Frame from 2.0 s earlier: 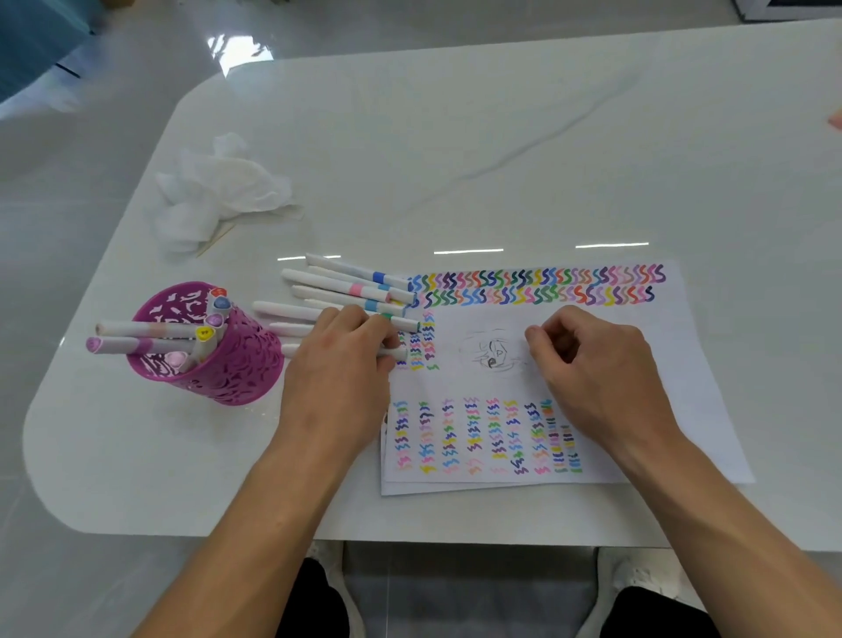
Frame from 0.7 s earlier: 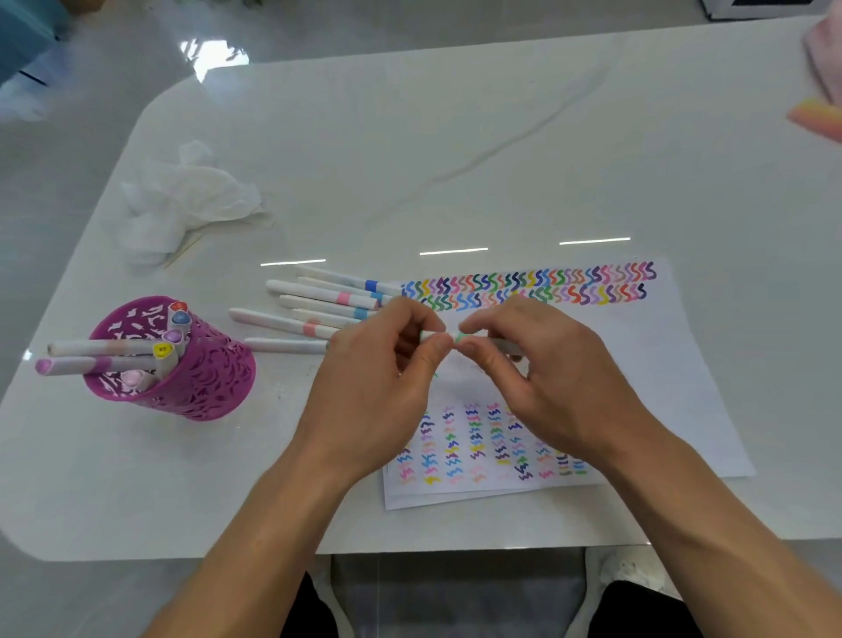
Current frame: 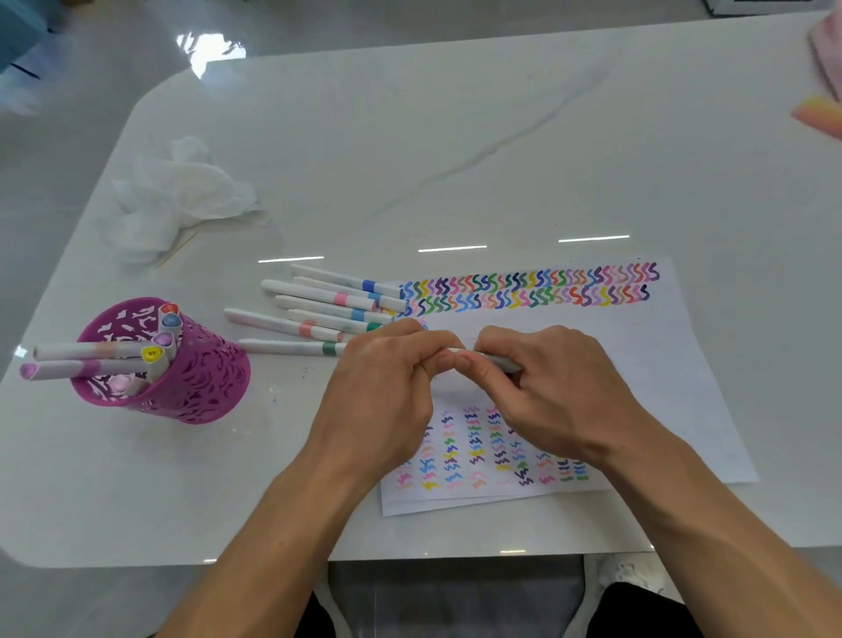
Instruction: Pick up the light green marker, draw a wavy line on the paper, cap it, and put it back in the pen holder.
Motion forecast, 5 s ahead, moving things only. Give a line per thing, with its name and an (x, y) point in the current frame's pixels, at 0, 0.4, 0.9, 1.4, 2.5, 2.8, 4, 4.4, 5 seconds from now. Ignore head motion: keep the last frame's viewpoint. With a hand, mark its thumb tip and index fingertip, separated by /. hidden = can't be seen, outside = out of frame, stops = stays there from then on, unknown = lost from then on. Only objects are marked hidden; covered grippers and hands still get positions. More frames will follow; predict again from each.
light green marker: (489, 360) (504, 309) (510, 311) (489, 325) (511, 312) (510, 299) (500, 303) (472, 300) (172, 253)
left hand: (439, 344)/(462, 348) (415, 338)/(422, 327) (424, 359)/(425, 346) (421, 354)/(424, 318) (419, 359)/(426, 336) (420, 350)/(422, 333) (428, 331)/(445, 313) (422, 316)/(431, 293) (156, 261)/(139, 200)
right hand: (462, 346)/(503, 376) (500, 304)/(479, 280) (468, 276)/(457, 306) (455, 315)/(470, 314) (474, 305)/(485, 297) (471, 296)/(474, 286) (481, 301)/(463, 312) (465, 298)/(448, 309) (469, 299)/(468, 291)

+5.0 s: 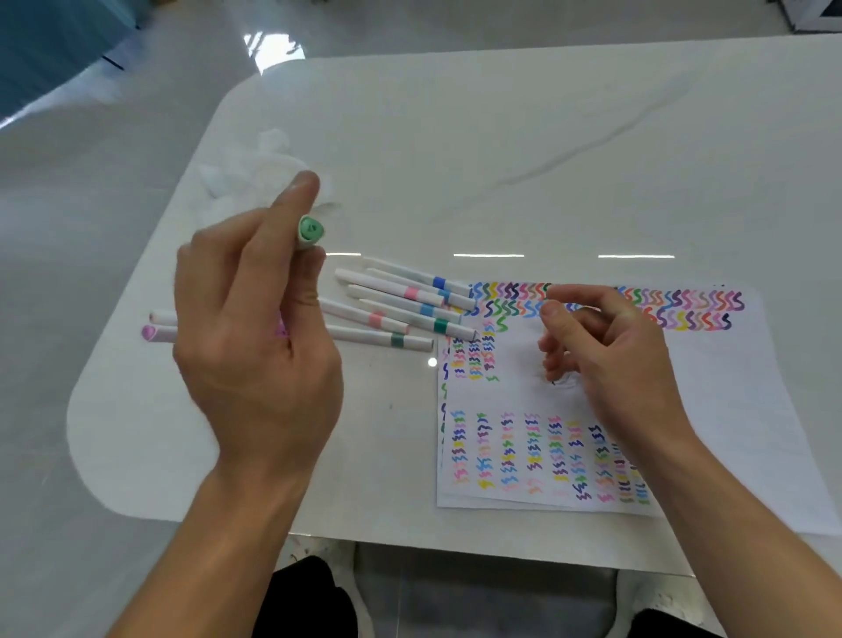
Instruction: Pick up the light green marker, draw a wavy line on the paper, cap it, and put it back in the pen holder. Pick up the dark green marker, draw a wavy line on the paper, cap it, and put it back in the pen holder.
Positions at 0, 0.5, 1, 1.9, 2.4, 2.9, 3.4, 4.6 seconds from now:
light green marker: (307, 234) (285, 254) (273, 270) (259, 295) stops
dark green marker: (371, 337) (371, 337) (371, 337) (371, 337) (423, 355) (472, 294) (533, 333) (587, 355)
left hand: (291, 240)/(283, 183) (274, 268)/(283, 220) (283, 273)/(276, 233) (391, 319)/(417, 277) (411, 354)/(421, 340) (467, 298)/(481, 270) (508, 318)/(504, 298) (513, 337)/(523, 337)
right hand: (547, 304)/(545, 296) (542, 305)/(539, 295) (544, 304)/(542, 293) (549, 305)/(545, 293) (555, 307)/(551, 296) (548, 316)/(539, 308) (511, 349)/(506, 352) (545, 342)/(578, 378)

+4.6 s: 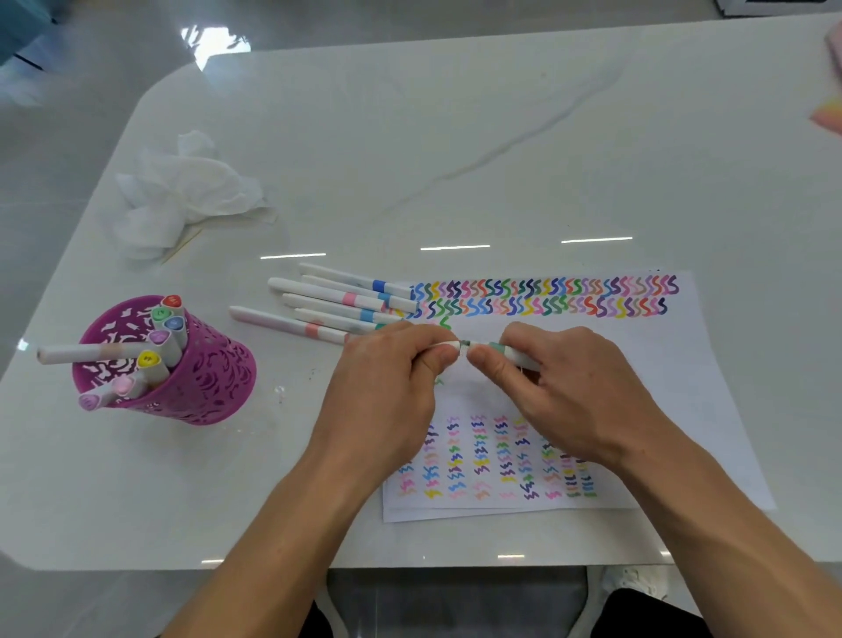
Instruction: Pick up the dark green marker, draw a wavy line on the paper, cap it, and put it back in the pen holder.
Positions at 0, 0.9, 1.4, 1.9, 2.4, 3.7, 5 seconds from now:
dark green marker: (516, 357) (521, 297) (511, 333) (515, 335) (509, 338) (554, 292) (519, 329)
left hand: (450, 340)/(461, 339) (440, 368)/(446, 350) (444, 371)/(450, 349) (445, 364)/(451, 343) (447, 362)/(451, 342) (435, 350)/(442, 327) (442, 354)/(465, 342)
right hand: (478, 344)/(518, 376) (480, 316)/(489, 289) (471, 325)/(473, 317) (476, 322)/(486, 328) (469, 323)/(479, 329) (525, 292)/(508, 286) (502, 328)/(498, 334)

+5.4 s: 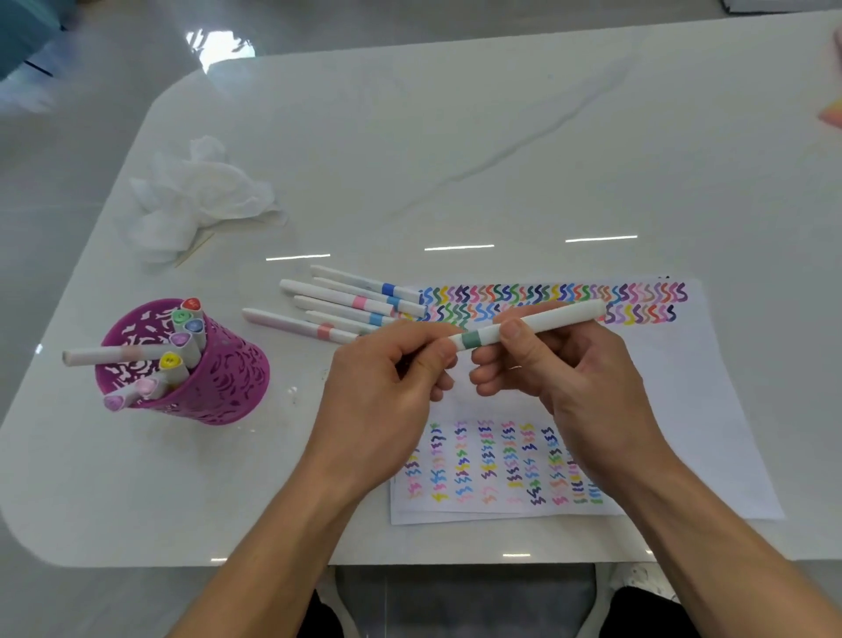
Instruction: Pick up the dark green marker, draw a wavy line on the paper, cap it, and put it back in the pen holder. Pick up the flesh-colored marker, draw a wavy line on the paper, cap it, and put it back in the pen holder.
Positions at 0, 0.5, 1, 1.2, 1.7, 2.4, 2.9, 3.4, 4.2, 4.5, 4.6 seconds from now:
dark green marker: (524, 325) (314, 267) (148, 254) (133, 267) (157, 356) (160, 369) stops
flesh-colored marker: (301, 326) (301, 326) (301, 326) (301, 326) (301, 326) (301, 326) (279, 316) (304, 326) (434, 307) (484, 331) (485, 336)
left hand: (444, 340)/(465, 331) (327, 269)/(311, 234) (127, 266)/(116, 206) (123, 274)/(108, 215) (166, 305)/(191, 285) (328, 332)/(340, 303) (339, 352)/(358, 326) (327, 361)/(342, 341) (417, 297)/(422, 233) (444, 321)/(452, 299) (450, 329)/(456, 310)
right hand: (511, 321)/(489, 328) (499, 304)/(496, 307) (479, 323)/(483, 320) (478, 326)/(481, 322) (480, 327)/(482, 319) (498, 320)/(497, 312) (505, 324)/(503, 318) (505, 324)/(504, 318) (469, 338)/(467, 299) (460, 340)/(466, 317) (466, 342)/(471, 324)

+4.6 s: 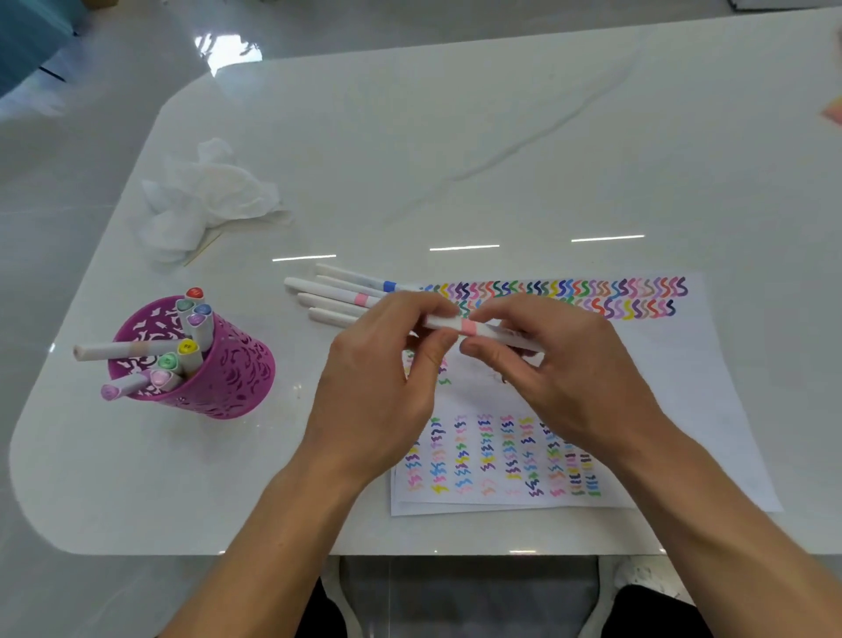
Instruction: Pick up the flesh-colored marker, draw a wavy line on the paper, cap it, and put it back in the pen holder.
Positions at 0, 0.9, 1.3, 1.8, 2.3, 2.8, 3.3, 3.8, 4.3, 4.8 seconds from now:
flesh-colored marker: (484, 332) (514, 357) (540, 340) (520, 308) (537, 324) (527, 337) (525, 339) (528, 343) (587, 305) (588, 280)
left hand: (449, 324)/(455, 306) (466, 340)/(480, 339) (465, 332)/(468, 318) (467, 357)/(470, 342) (463, 363)/(470, 346) (462, 365)/(471, 346) (457, 365)/(467, 348) (459, 361)/(469, 344) (463, 351)/(473, 340) (455, 320)/(471, 312)
right hand: (465, 337)/(470, 320) (486, 347)/(537, 377) (510, 331)/(520, 356) (520, 321)/(492, 315) (493, 316)/(496, 318) (487, 321)/(514, 327) (485, 328)/(513, 334) (486, 337)/(514, 340) (537, 294)/(551, 292) (564, 270)/(539, 281)

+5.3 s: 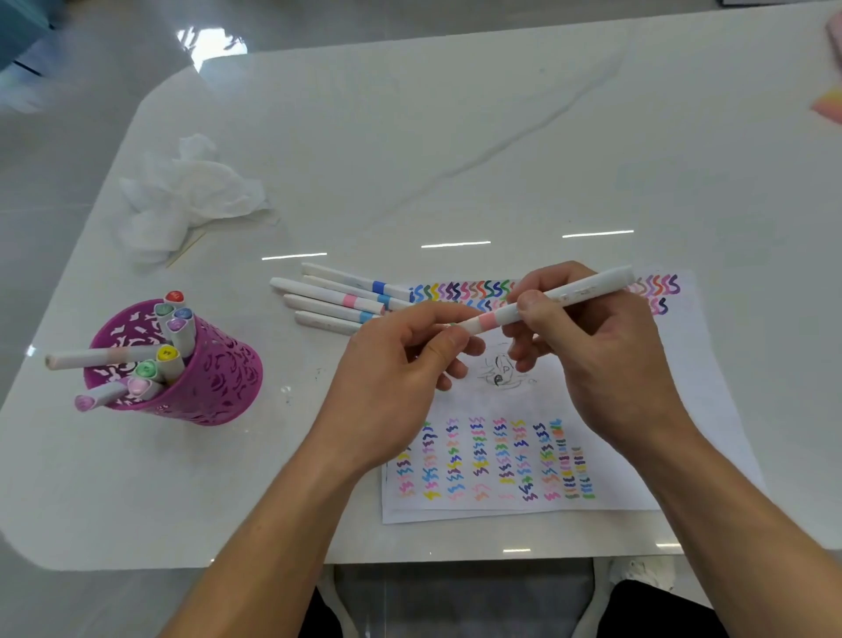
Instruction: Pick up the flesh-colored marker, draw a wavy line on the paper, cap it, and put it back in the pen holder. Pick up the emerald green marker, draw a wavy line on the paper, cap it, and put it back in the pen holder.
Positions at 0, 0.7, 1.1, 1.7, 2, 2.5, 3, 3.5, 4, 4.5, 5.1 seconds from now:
flesh-colored marker: (543, 301) (459, 288) (290, 271) (116, 280) (159, 315) (177, 327) stops
emerald green marker: (331, 325) (331, 325) (331, 325) (331, 325) (331, 325) (331, 325) (331, 325) (378, 337) (372, 362) (423, 312) (491, 351)
left hand: (455, 331)/(482, 315) (420, 289)/(418, 278) (262, 254)/(259, 234) (99, 286)/(109, 222) (154, 314)/(179, 265) (195, 326)/(190, 280) (307, 333)/(325, 293) (368, 361)/(376, 316) (362, 362)/(365, 350) (422, 324)/(429, 273) (458, 345)/(463, 334)
right hand: (525, 291)/(512, 303) (500, 307)/(484, 311) (505, 286)/(494, 295) (488, 302)/(484, 308) (489, 300)/(484, 302) (491, 301)/(484, 307) (499, 301)/(494, 306) (507, 306)/(499, 307) (512, 308)/(503, 309) (468, 337)/(469, 325) (474, 364)/(476, 322)

